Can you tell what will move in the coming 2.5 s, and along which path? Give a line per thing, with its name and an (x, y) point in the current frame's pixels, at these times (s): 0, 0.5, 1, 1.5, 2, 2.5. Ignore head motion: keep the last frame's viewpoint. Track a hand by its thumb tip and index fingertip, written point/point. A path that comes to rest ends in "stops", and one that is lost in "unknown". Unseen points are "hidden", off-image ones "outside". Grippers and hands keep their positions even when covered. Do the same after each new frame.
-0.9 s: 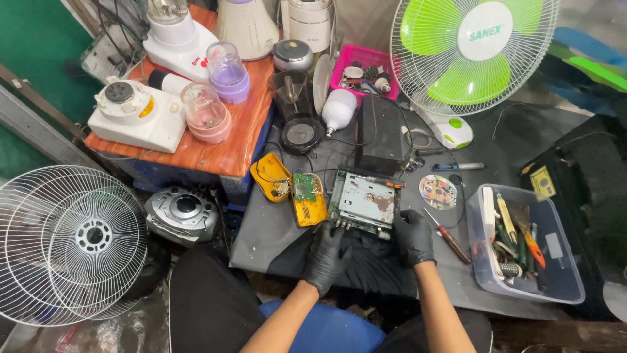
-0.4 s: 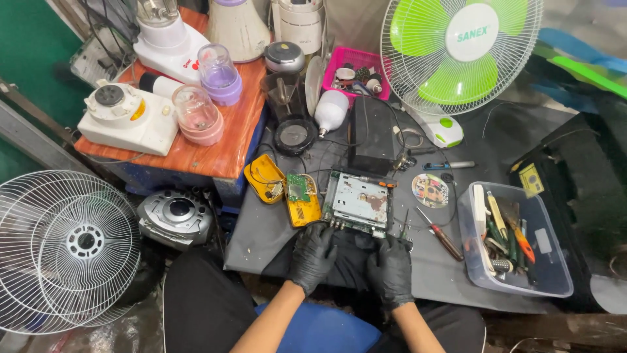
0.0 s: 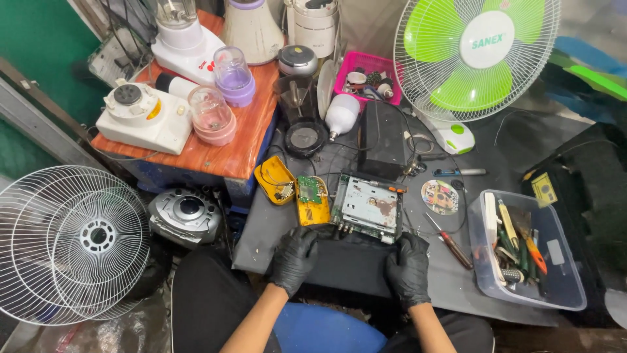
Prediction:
yellow casing half with green circuit board: (312, 200) (312, 200) (312, 193) (305, 187) (308, 203) (316, 205)
left hand: (315, 243)/(316, 236) (306, 242)/(312, 232) (299, 244)/(296, 230) (300, 215)/(298, 205) (278, 192)/(273, 202) (269, 197)/(272, 210)
right hand: (395, 257)/(396, 245) (340, 222)/(339, 212) (298, 213)/(305, 217) (296, 203)/(307, 210) (303, 233)/(308, 232) (310, 237)/(316, 231)

